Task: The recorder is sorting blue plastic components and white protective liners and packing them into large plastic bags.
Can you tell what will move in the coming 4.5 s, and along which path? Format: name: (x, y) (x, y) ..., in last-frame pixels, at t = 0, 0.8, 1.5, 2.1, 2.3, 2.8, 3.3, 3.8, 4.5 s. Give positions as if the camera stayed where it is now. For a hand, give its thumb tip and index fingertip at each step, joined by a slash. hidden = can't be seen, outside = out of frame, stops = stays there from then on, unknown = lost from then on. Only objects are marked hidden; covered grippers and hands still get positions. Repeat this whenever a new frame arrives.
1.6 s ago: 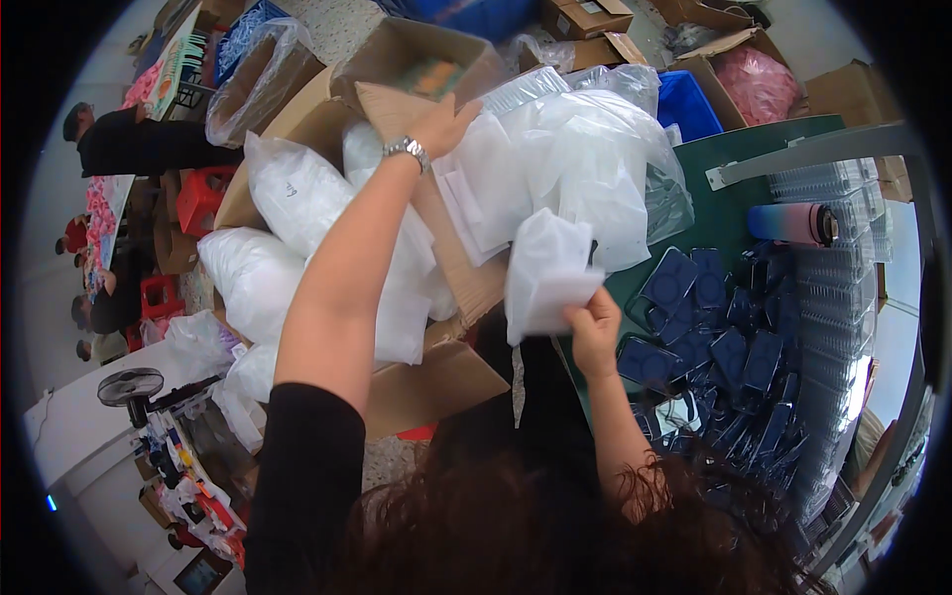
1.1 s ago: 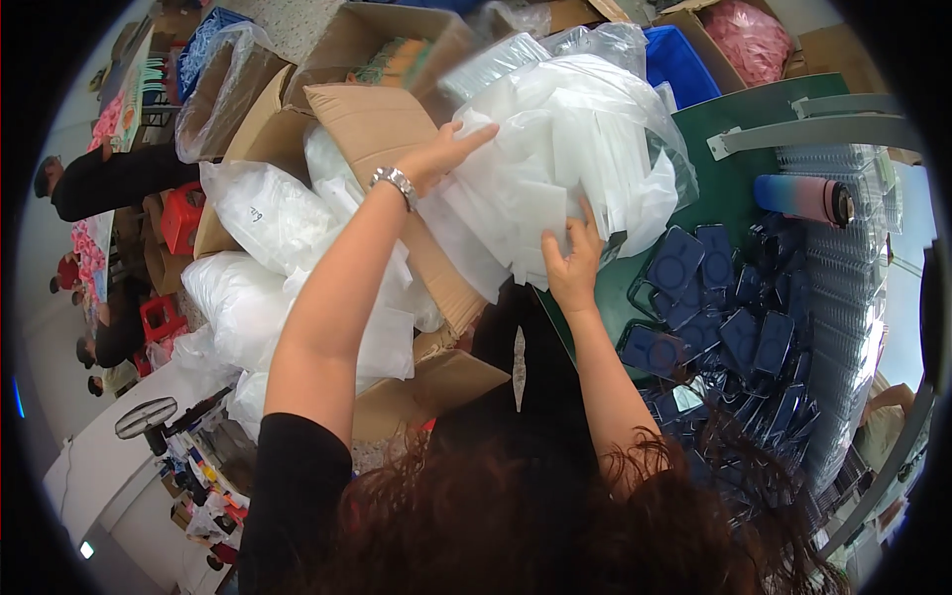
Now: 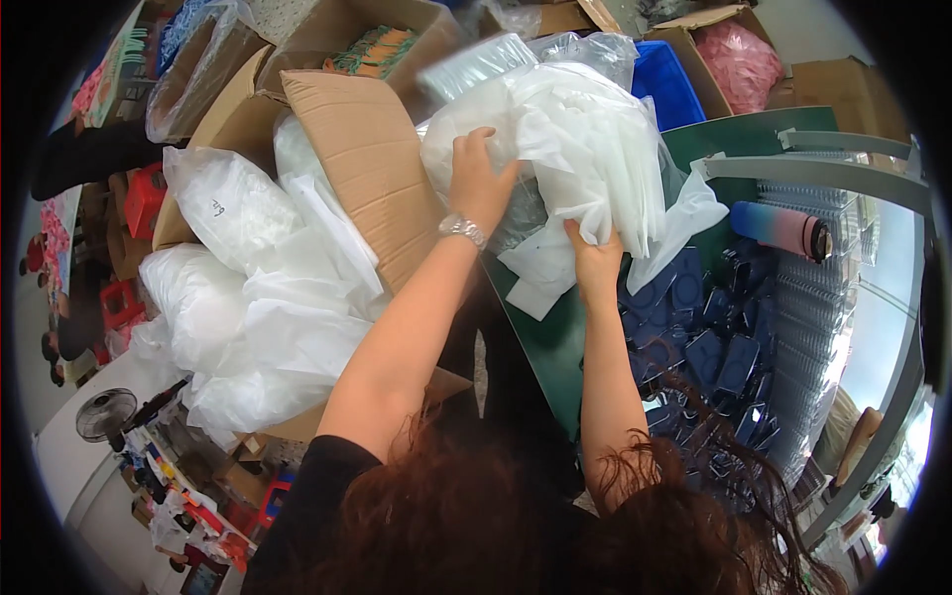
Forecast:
large clear plastic bag of white liners: (543, 149) (541, 146) (547, 126) (560, 129) (555, 131) (567, 126) (638, 144) (620, 227) (567, 397)
stack of white foam liners: (595, 171) (597, 167) (695, 154) (695, 154) (695, 154) (656, 154) (728, 183) (783, 491) (610, 413)
loose white foam liner: (681, 223) (681, 223) (681, 223) (691, 203) (687, 140) hidden hidden hidden hidden
left hand: (498, 154)/(483, 138) (506, 109)/(501, 97) (551, 167)/(554, 160) (566, 114)/(574, 106) (560, 111)/(567, 104) (564, 93)/(568, 84) (672, 119)/(673, 119) (612, 123)/(621, 158) (596, 401)/(643, 354)
right hand: (563, 223)/(574, 207) (580, 204)/(591, 179) (530, 87)/(535, 64) (688, 207)/(697, 205) (695, 170)/(703, 139) (593, 177)/(641, 129) (676, 219)/(695, 188) (723, 482)/(749, 424) (611, 288)/(602, 277)

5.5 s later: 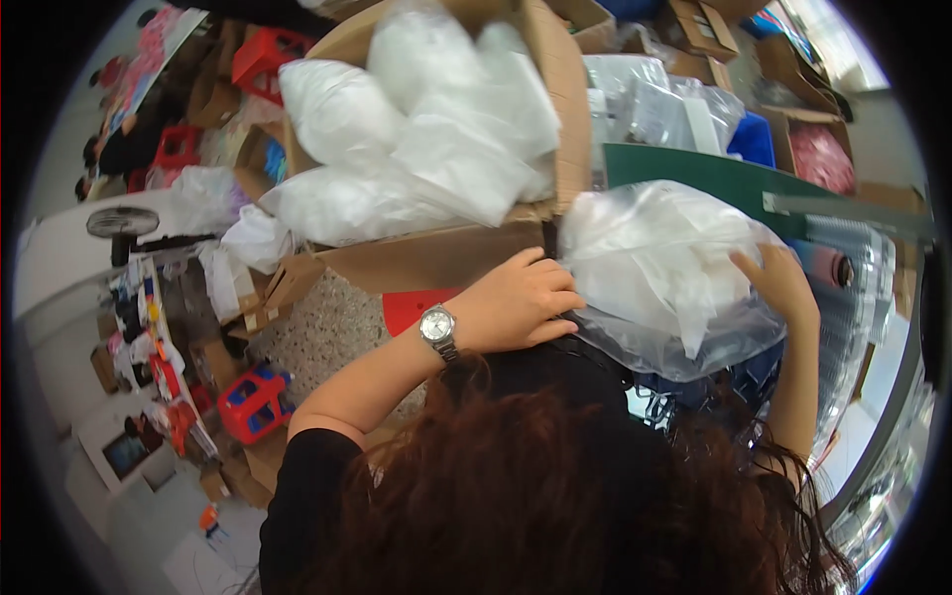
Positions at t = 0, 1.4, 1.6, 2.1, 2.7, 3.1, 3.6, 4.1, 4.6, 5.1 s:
large clear plastic bag of white liners: (666, 275) (654, 265) (654, 265) (654, 265) (669, 277) (688, 282) (688, 278) (698, 274) (686, 291) (693, 290)
bunch of white foam liners: (476, 141) (449, 144) (511, 121) (777, 85) (711, 304) (679, 249) hidden hidden hidden hidden
left hand: (566, 315)/(566, 304) (519, 187)/(516, 174) (511, 179)/(499, 158) (446, 201)/(446, 193) (631, 237)/(635, 207) (651, 271)/(654, 264) (596, 333)/(619, 293) (574, 257)/(580, 245) (529, 239)/(531, 238) (526, 222)/(532, 211)
right hand: (749, 257)/(758, 252) (449, 180)/(458, 130) (502, 127)/(515, 112) (772, 67)/(786, 58) (708, 314)/(716, 245) (625, 223)/(618, 190) (742, 301)/(740, 281) (767, 357)/(773, 346) (768, 364)/(772, 365) (781, 372)/(780, 372)

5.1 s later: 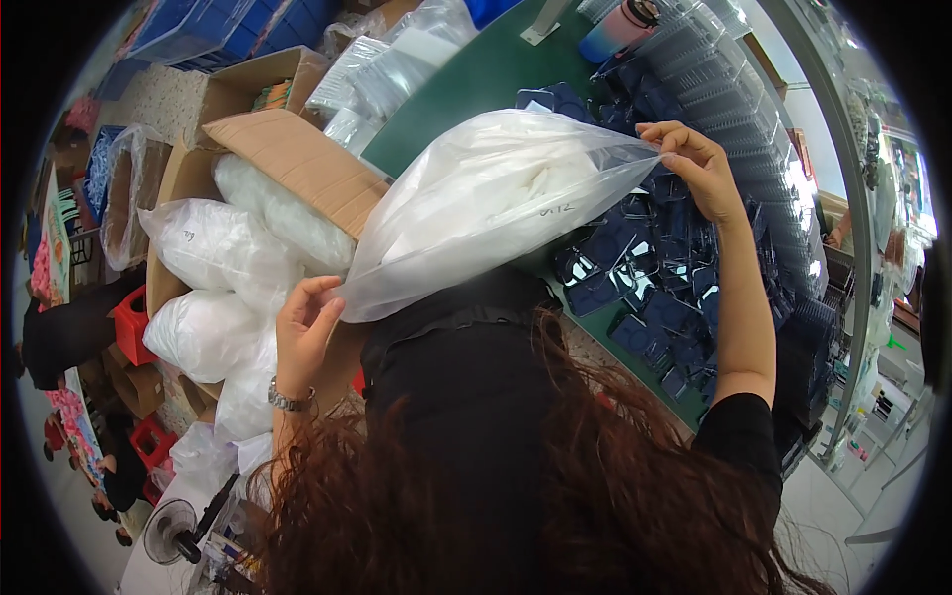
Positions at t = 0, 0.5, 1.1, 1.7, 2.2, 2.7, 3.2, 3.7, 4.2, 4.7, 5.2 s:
large clear plastic bag of white liners: (491, 201) (496, 179) (492, 193) (465, 211) (447, 231) (470, 213) (208, 319) (174, 282) (285, 275) (331, 313) (331, 313)
left hand: (338, 299)/(335, 287) (332, 309)/(328, 307) (301, 288)/(308, 281) (308, 249)/(316, 255) (363, 271)/(354, 260) (476, 257)/(466, 212) (273, 295)/(292, 279) (287, 258)/(257, 232) (294, 210)/(262, 186) (392, 214)/(387, 190) (535, 336)/(518, 334)
right hand: (663, 157)/(664, 157) (666, 133)/(658, 133) (687, 147)/(676, 139) (596, 126)/(592, 127) (577, 167)/(578, 169) (591, 164)/(590, 168) (318, 162)/(305, 132) (295, 281)/(267, 252) (374, 340)/(360, 306) (566, 384)/(566, 379) (519, 460)/(517, 452)

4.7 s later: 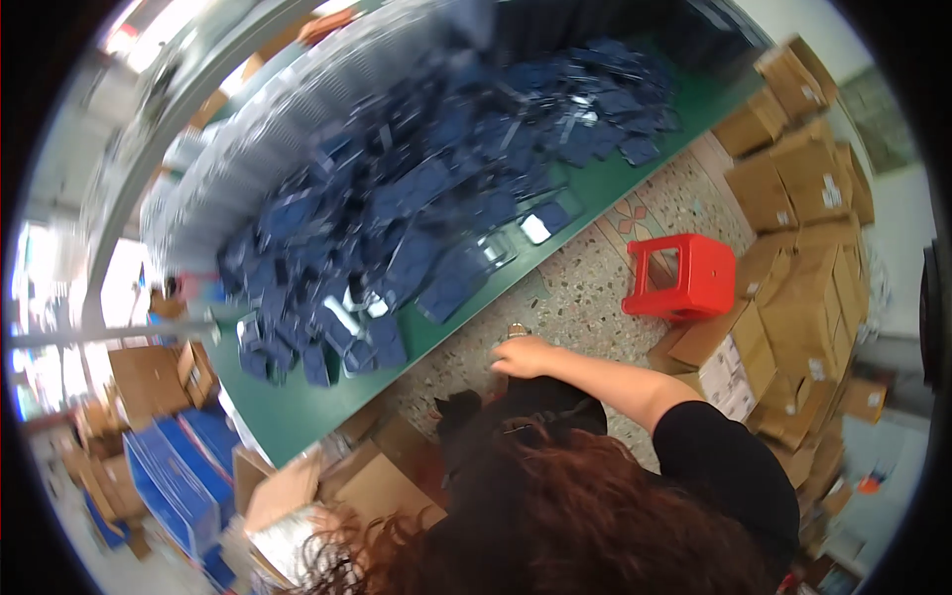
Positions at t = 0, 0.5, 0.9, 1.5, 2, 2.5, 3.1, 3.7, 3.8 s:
small clear tub of blue parts: hidden hidden outside outside (691, 110) (708, 114) (714, 98) stops
left hand: (320, 463)/(307, 458) (436, 388)/(434, 400) (333, 56)/(324, 52) outside (698, 128)/(693, 110) (670, 136)/(658, 117) (692, 118)/(680, 106) (688, 112)/(674, 99) (688, 111)/(675, 99)
right hand: (497, 369)/(502, 359) (632, 395)/(623, 393) (639, 242)/(632, 246) (654, 172)/(648, 172) (701, 117)/(692, 109) (719, 116)/(716, 119) (655, 64)/(651, 55) (663, 65)/(661, 65) (663, 66)/(662, 67)

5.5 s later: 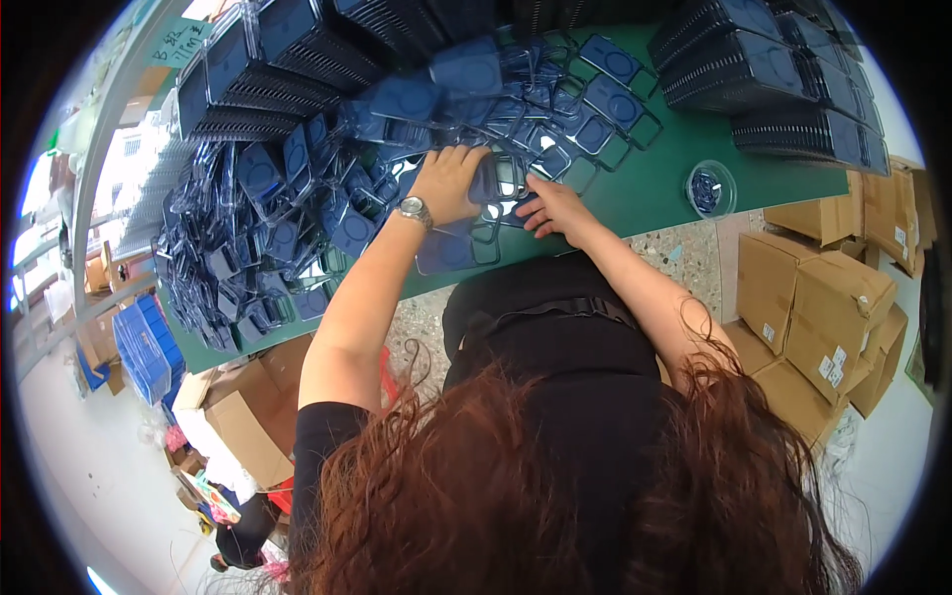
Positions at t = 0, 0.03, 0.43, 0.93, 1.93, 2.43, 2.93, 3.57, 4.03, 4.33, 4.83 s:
stack of blue phone cases: (491, 178) (492, 177) (492, 180) (492, 167) (534, 208) (549, 188) (608, 213) (473, 257) (585, 234) (648, 223) (630, 180)
left hand: (474, 201)/(487, 148) (474, 201)/(488, 149) (468, 206)/(483, 154) (480, 193)/(480, 137) (523, 236)/(513, 182) (562, 232)/(534, 146) (626, 219)/(598, 153) (476, 282)/(494, 228) (563, 208)/(596, 198) (634, 231)/(657, 223) (627, 210)/(632, 165)
right hand: (527, 179)/(524, 194) (527, 174)/(522, 193) (517, 156)/(506, 193) (525, 157)/(507, 178) (551, 170)/(559, 144) (573, 149)/(569, 151) (640, 138)/(618, 166) (546, 168)/(542, 175) (557, 185)/(544, 152) (639, 162)/(628, 133) (695, 188)/(695, 184)

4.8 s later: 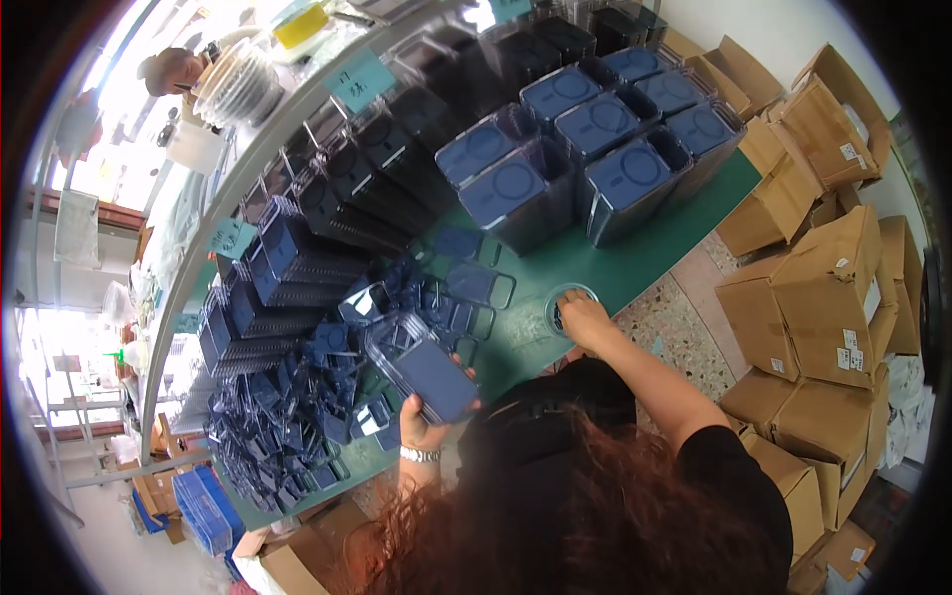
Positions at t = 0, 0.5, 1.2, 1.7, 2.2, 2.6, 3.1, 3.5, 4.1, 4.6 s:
stack of blue phone cases: (424, 369) (468, 355) (477, 336) (472, 335) (486, 341) (484, 341) (492, 336) (509, 327) (517, 330) (490, 330)
left hand: (410, 397)/(439, 351) (479, 378)/(486, 333) (502, 366)/(504, 324) (515, 357)/(499, 320) (526, 358)/(506, 335) (519, 356)/(503, 337) (529, 361)/(504, 336) (532, 357)/(485, 322) (526, 362)/(487, 321) (516, 342)/(499, 324)
right hand: (563, 311)/(566, 305) (563, 301)/(556, 298) (527, 317)/(520, 309) (519, 323)/(522, 321) (517, 328)/(525, 328) (518, 335)/(527, 336) (520, 337)/(527, 344) (554, 313)/(554, 305) (575, 303)/(571, 298) (580, 285)/(572, 291)

